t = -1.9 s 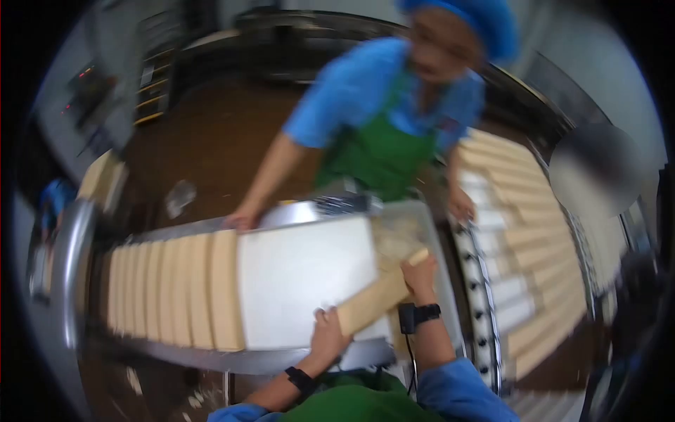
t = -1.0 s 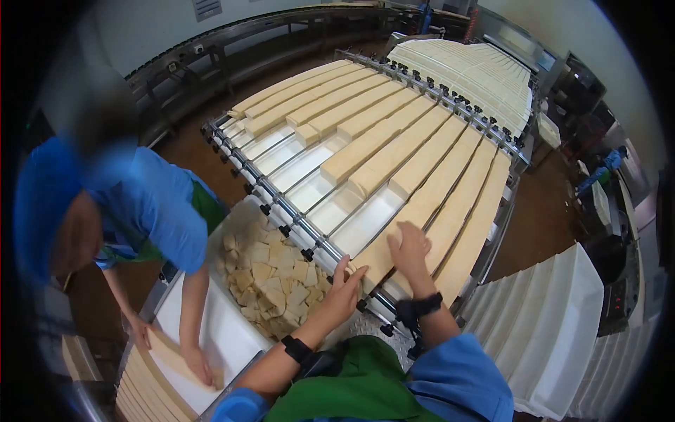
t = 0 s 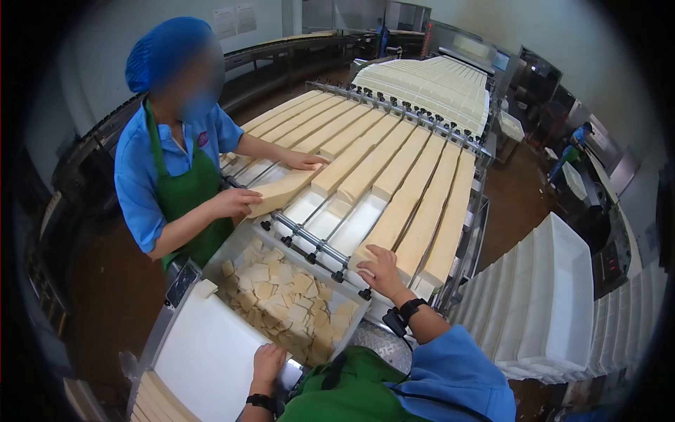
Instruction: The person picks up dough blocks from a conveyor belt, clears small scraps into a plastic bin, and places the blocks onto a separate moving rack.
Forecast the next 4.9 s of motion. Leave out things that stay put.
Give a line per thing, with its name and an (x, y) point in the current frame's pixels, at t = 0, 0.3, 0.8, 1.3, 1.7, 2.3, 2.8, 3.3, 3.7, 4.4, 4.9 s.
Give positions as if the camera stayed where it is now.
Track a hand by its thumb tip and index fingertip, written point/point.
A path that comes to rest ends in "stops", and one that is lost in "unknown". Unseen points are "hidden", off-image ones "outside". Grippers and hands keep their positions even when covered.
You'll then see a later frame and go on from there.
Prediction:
right hand: (361, 274)/(360, 267) (360, 273)/(360, 266) (361, 272)/(361, 265) (362, 272)/(363, 264) (364, 271)/(362, 263) (363, 272)/(360, 263) (363, 273)/(360, 262) (371, 265)/(365, 258) (367, 269)/(362, 266) (367, 268)/(367, 268) (248, 317)/(247, 309)

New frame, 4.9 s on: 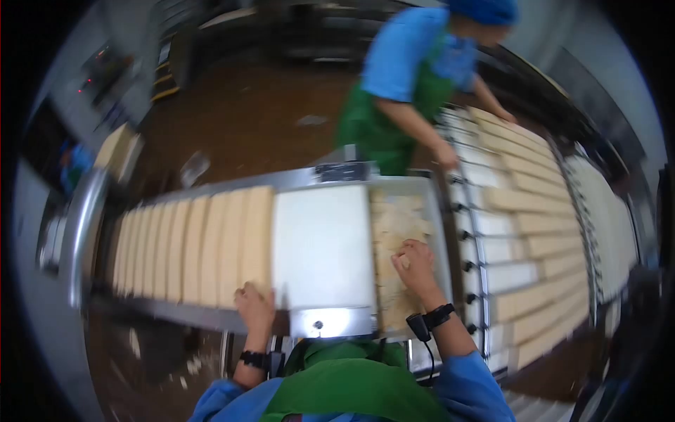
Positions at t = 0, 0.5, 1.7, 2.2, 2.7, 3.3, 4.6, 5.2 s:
long beige dough block: (256, 247) (242, 242) (489, 278) (512, 275) (527, 273) stops
long beige dough block: (232, 248) (232, 248) (232, 248) (232, 248) (232, 248) (271, 247) (483, 245) (498, 247)
left hand: (270, 293)/(248, 283) (272, 303)/(243, 288) (456, 298)/(466, 267) (491, 280)/(501, 268) (336, 272)/(321, 257) (280, 301)/(251, 291) (460, 256)/(463, 227) (480, 254)/(485, 231)
right hand: (393, 261)/(399, 255) (255, 212)/(265, 192) (516, 263)/(525, 271) (527, 262)/(539, 267) (445, 247)/(457, 231) (256, 210)/(265, 190) (521, 240)/(519, 248) (528, 248)/(532, 248)

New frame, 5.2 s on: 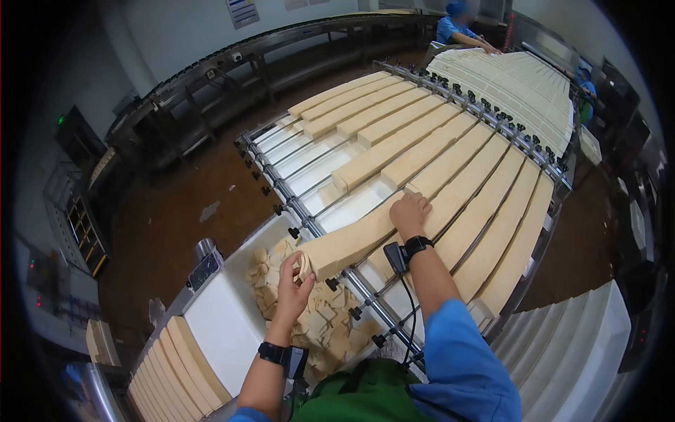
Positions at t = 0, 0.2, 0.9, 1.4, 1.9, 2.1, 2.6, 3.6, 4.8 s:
long beige dough block: (197, 362) (197, 362) (197, 362) (197, 362) (197, 362) (197, 362) (197, 362) (211, 356) (305, 177)
left hand: (313, 277)/(300, 253) (327, 272)/(321, 249) (255, 364)/(248, 356) (260, 372)/(250, 361) (261, 372)/(251, 360) (260, 371)/(251, 360) (229, 384)/(222, 376) (236, 392)/(213, 388) (270, 203)/(263, 185)
right hand: (400, 205)/(408, 199) (367, 215)/(374, 200) (327, 266)/(322, 260) (327, 267)/(322, 260) (331, 260)/(348, 236) (326, 267)/(341, 242) (370, 281)/(389, 257) (178, 331)/(176, 313) (338, 142)/(350, 146)

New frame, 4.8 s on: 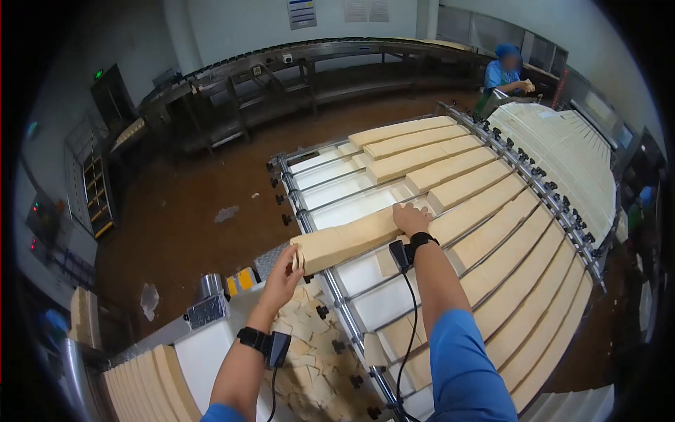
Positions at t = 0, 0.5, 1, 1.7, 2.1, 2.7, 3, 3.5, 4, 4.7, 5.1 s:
long beige dough block: (348, 238) (376, 227) (385, 225) stops
long beige dough block: (176, 385) (176, 385) (176, 385) (183, 394) (195, 392) (266, 287) (313, 227) (336, 212) (360, 204) (368, 200) (368, 200)
small pale dough scrap: hidden hidden hidden hidden hidden hidden hidden (286, 219) (303, 225) hidden hidden
left hand: (302, 272)/(296, 246) (327, 254)/(330, 232) (215, 376)/(196, 365) outside outside (233, 341)/(204, 317) (274, 269)/(258, 240) (288, 234)/(289, 215) (301, 234)/(300, 217) outside outside
right hand: (396, 205)/(407, 210) (401, 206)/(422, 198) (355, 270)/(366, 245) (163, 371)/(160, 351) (171, 364)/(175, 345) (302, 246)/(340, 237) (359, 186)/(383, 191) (386, 186)/(394, 191) (376, 204)/(392, 187) (271, 333)/(265, 309) (194, 374)/(189, 352)

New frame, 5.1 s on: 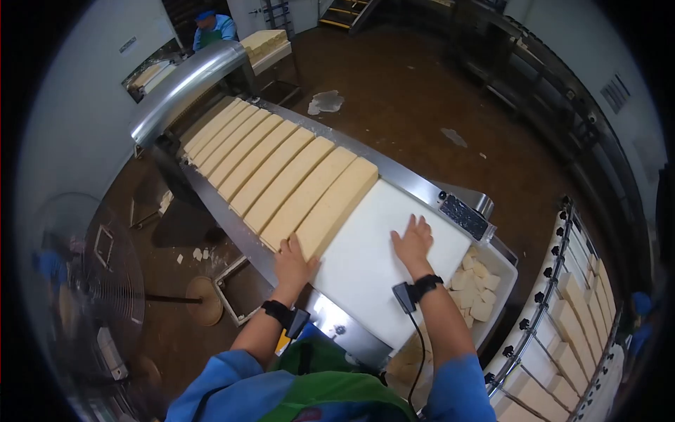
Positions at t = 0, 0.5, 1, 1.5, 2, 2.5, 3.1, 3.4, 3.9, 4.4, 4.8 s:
long beige dough block: (335, 209) (334, 215) (450, 292) (541, 359) (548, 371) stops
long beige dough block: (307, 198) (307, 198) (307, 198) (307, 198) (307, 198) (307, 198) (307, 198) (307, 198) (339, 227) (429, 276) (542, 319)
flat square dough scrap: (512, 374) (512, 374) (512, 374) (512, 374) (522, 382) (532, 388) hidden hidden hidden hidden hidden
left hand: (315, 259)/(289, 234) (319, 265)/(297, 237) (397, 309)/(401, 275) (531, 350)/(551, 332) (529, 338)/(541, 329) (357, 263)/(361, 243) (306, 276)/(286, 247) (317, 280)/(296, 249) (321, 282)/(300, 250) (383, 307)/(386, 272) (519, 311)/(543, 290)
right hand: (393, 234)/(413, 217) (347, 176)/(369, 167) (484, 279)/(508, 292) (553, 372)/(551, 378) (514, 372)/(520, 381) (530, 394)/(531, 393) (523, 387)/(543, 389) (432, 269)/(455, 256) (358, 184)/(379, 177) (464, 255)/(492, 270) (567, 333)/(559, 346)

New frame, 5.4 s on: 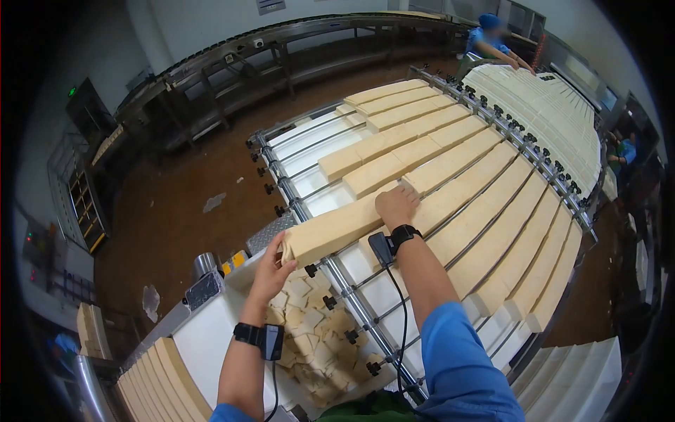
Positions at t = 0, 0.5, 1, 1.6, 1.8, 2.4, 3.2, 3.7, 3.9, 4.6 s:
long beige dough block: (340, 227) (349, 220) (372, 207) (372, 207) (372, 207) hidden hidden hidden hidden hidden
long beige dough block: (181, 383) (181, 383) (181, 383) (181, 383) (181, 383) (194, 383) (220, 364) (460, 417) (491, 393) (480, 405)
small pale dough scrap: (286, 250) (271, 269) hidden hidden hidden hidden hidden hidden hidden hidden
flat square dough scrap: (352, 186) (352, 186) (330, 182) (333, 226) (341, 222) hidden hidden hidden hidden hidden
left hand: (295, 264)/(285, 233) (269, 276)/(255, 254) (204, 380)/(191, 371) (208, 419)/(195, 420) (221, 418)/(201, 420) (221, 416)/(201, 416) (239, 408)/(211, 395) outside outside/(462, 421) (225, 411)/(204, 410)
right hand: (388, 194)/(401, 188) (307, 241)/(332, 215) (317, 190)/(340, 170) (311, 247)/(325, 230) (334, 236)/(341, 226) (167, 357)/(164, 337) (210, 334)/(219, 309) (513, 350)/(526, 341) (517, 336)/(529, 324) (264, 359)/(260, 338)

